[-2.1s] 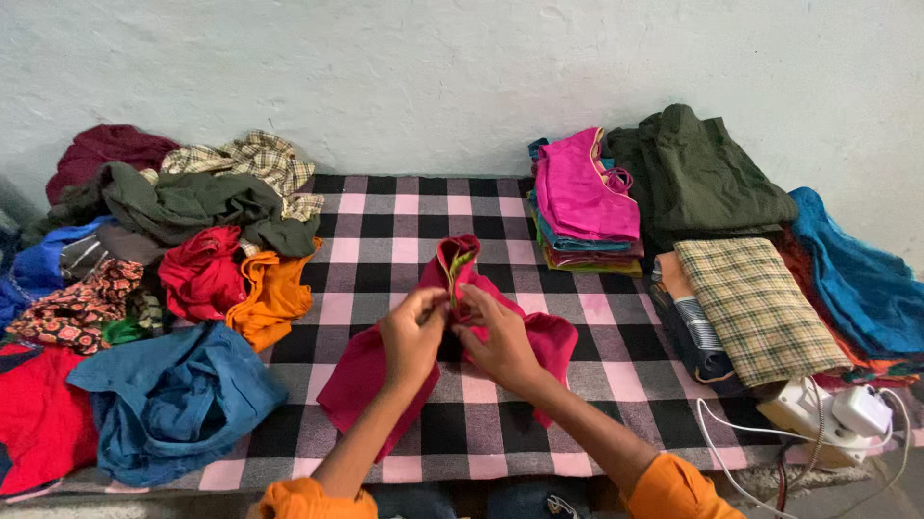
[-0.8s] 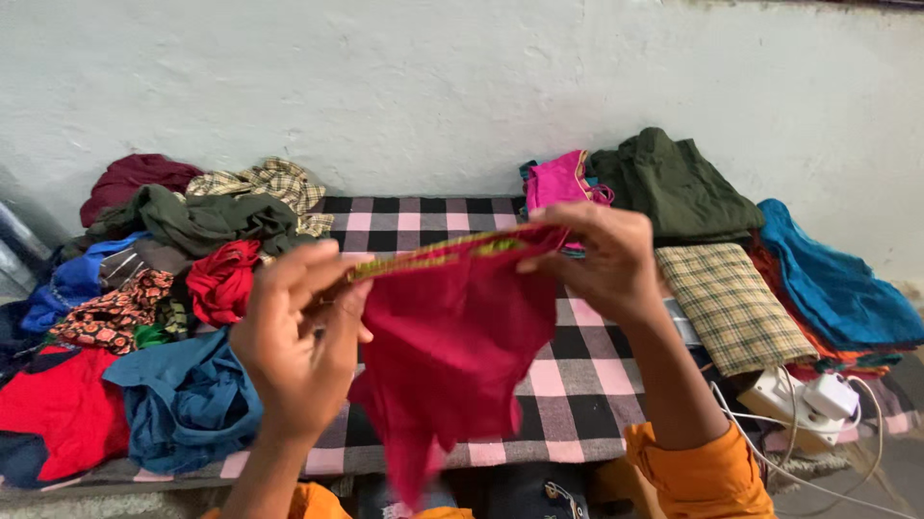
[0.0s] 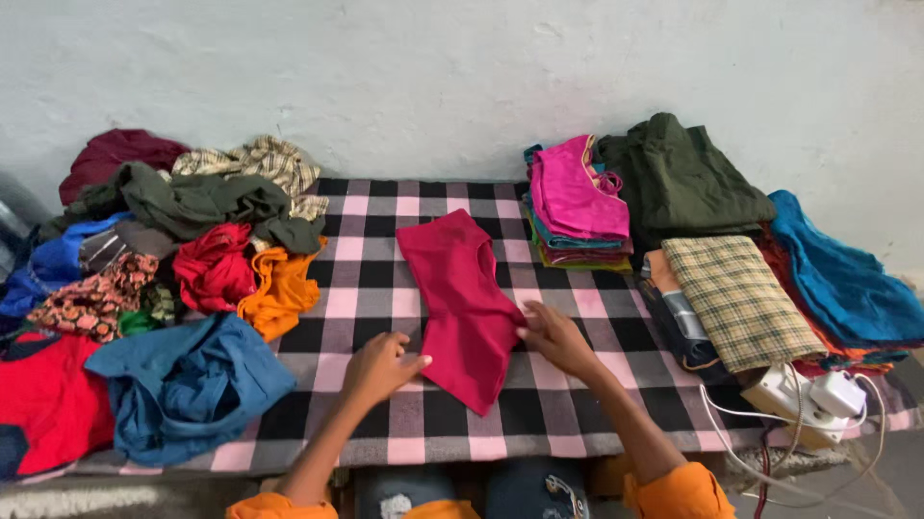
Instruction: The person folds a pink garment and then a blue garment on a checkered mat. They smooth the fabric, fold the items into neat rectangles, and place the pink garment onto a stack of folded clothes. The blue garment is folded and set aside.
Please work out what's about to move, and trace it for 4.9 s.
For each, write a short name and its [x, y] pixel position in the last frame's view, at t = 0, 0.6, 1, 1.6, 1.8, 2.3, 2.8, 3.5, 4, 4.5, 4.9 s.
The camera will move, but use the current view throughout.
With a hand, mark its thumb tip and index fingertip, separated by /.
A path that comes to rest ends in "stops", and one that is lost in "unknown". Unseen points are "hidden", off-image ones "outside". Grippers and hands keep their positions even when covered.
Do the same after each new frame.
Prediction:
crimson-pink blouse: [462, 303] [455, 301] [456, 301] [462, 305] [466, 307] [475, 297] [495, 285] [551, 302] [489, 236] [456, 325] [464, 322]
left hand: [427, 359]/[403, 337] [406, 338]/[400, 332] [417, 346]/[400, 331] [443, 383]/[435, 352] [445, 370]/[425, 352] [475, 306]/[431, 282] [477, 305]/[442, 280] [490, 301]/[491, 285] [486, 283]/[504, 264] [529, 347]/[516, 320] [503, 300]/[485, 269]
right hand: [519, 331]/[525, 301] [516, 340]/[507, 312] [515, 347]/[513, 306] [525, 326]/[509, 313] [527, 324]/[511, 313] [532, 316]/[526, 309] [543, 308]/[547, 284] [615, 299]/[620, 286] [524, 226]/[525, 210] [537, 324]/[544, 328] [515, 330]/[520, 314]

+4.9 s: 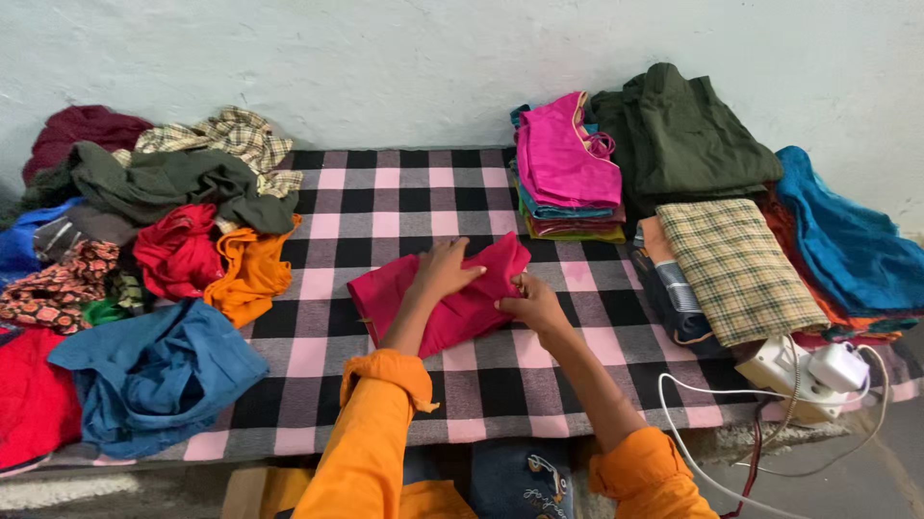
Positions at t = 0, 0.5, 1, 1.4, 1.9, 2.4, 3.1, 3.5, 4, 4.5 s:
crimson-pink blouse: [445, 297] [460, 297] [517, 266] [548, 265] [562, 290] [619, 176] [575, 147] [558, 153] [463, 136] [463, 136]
left hand: [486, 272]/[466, 240] [483, 216]/[482, 224] [520, 247]/[518, 206] [540, 261]/[504, 180] [541, 294]/[570, 279] [595, 128]/[618, 104] [571, 108]/[559, 83] [579, 170]/[568, 140] [484, 312]/[504, 281] [309, 339]/[266, 274]
right hand: [497, 304]/[504, 286] [512, 296]/[511, 242] [570, 239]/[576, 208] [601, 222]/[610, 197] [603, 234]/[609, 215] [591, 283]/[585, 284] [580, 280]/[577, 285] [577, 280]/[573, 283] [530, 295]/[531, 294] [452, 309]/[453, 302]

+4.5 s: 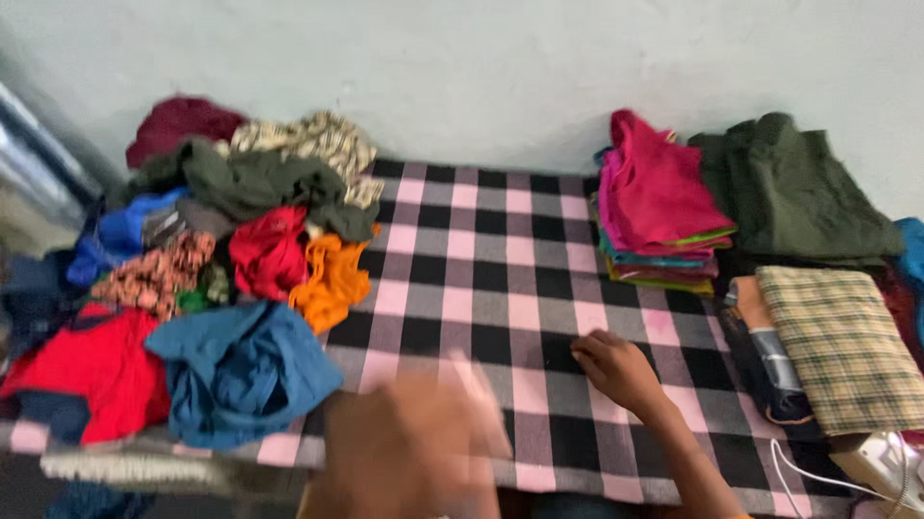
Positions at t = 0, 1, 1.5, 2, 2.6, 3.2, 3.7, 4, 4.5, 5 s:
plain teal-blue blouse: [243, 371] [370, 316] [486, 302] [542, 290] [536, 289] [550, 299] [553, 298] [553, 310] [539, 304] [598, 353]
left hand: [476, 368]/[451, 290] [466, 311]/[474, 305] [528, 376]/[536, 344] [448, 321]/[427, 288] [418, 279]/[404, 274] [468, 320]/[435, 283] [449, 315]/[437, 284] [506, 379]/[533, 368] [441, 321]/[444, 310] [413, 279]/[404, 282]
right hand: [578, 353]/[579, 345] [529, 349]/[534, 315] [596, 301]/[586, 294] [661, 292]/[676, 257] [645, 301]/[677, 277] [701, 306]/[708, 299] [667, 326]/[711, 289] [602, 381]/[561, 341] [632, 354]/[606, 324] [799, 344]/[780, 331]

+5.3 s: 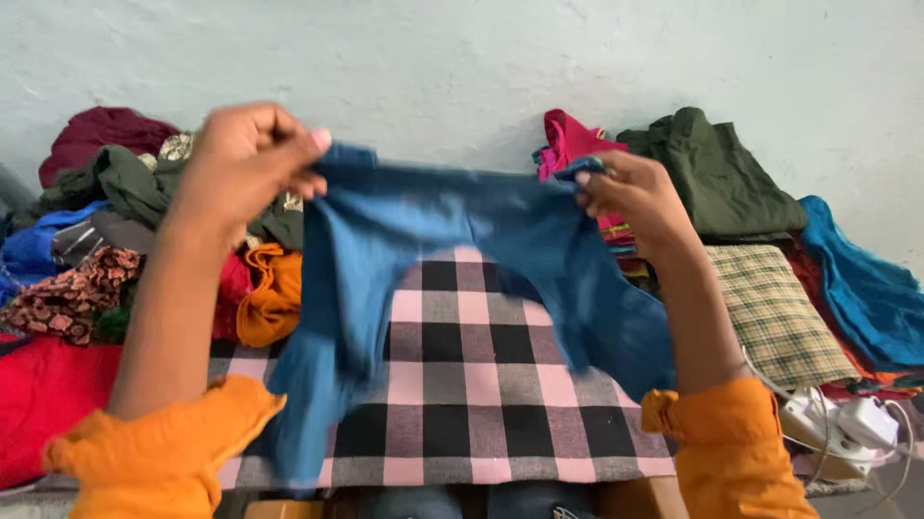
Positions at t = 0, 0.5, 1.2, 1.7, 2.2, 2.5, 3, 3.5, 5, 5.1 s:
plain teal-blue blouse: [465, 238] [444, 254] [446, 325] [440, 325] [438, 322] [440, 320] stops
left hand: [330, 131]/[320, 146] [375, 312]/[365, 313] [455, 402]/[437, 373] [454, 377]/[447, 373] [447, 387]/[450, 384] [421, 358]/[425, 359] [453, 398]/[460, 388] [449, 396]/[451, 391] [455, 381]/[446, 375] [453, 380]/[445, 378]
right hand: [582, 178]/[585, 180] [560, 280]/[550, 262] [515, 362]/[519, 324] [486, 341]/[478, 330] [488, 330]/[488, 323] [514, 310]/[515, 310] [489, 335]/[490, 327] [476, 372]/[463, 365] [467, 382]/[466, 372] [468, 382]/[465, 371]

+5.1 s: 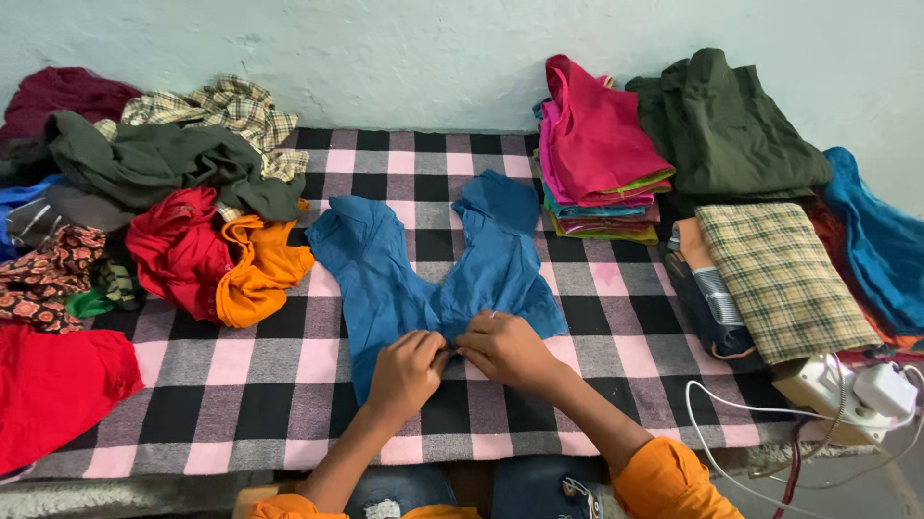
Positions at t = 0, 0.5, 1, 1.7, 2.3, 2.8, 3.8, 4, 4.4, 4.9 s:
left hand: [446, 352]/[437, 351] [438, 362]/[441, 356] [448, 358]/[446, 351] [437, 332]/[426, 311] [446, 336]/[441, 340] [444, 339]/[439, 344] [440, 343]/[433, 342] [443, 344]/[434, 344] [439, 342]/[429, 342] [441, 351]/[435, 342]
right hand: [462, 355]/[458, 343] [461, 365]/[459, 360] [463, 359]/[460, 352] [474, 318]/[476, 309] [464, 325]/[463, 317] [462, 331]/[457, 324] [466, 344]/[445, 328] [460, 346]/[438, 328] [471, 344]/[441, 331] [465, 353]/[446, 336]

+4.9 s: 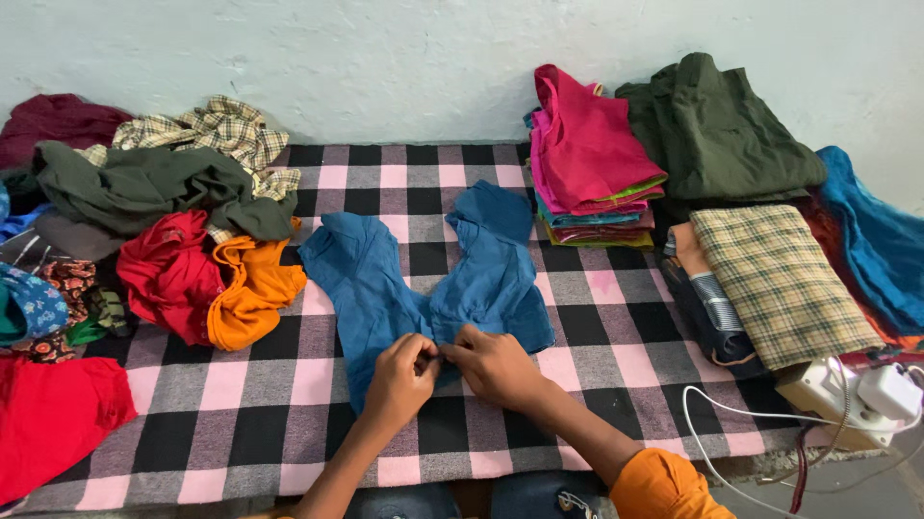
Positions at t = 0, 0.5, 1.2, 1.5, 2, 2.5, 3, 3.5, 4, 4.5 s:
right hand: [460, 362]/[442, 345] [465, 359]/[448, 353] [457, 361]/[450, 358] [457, 363]/[447, 354] [455, 361]/[449, 354] [461, 361]/[453, 344] [458, 364]/[459, 356] [459, 363]/[457, 353] [459, 364]/[461, 355] [460, 366]/[452, 352]

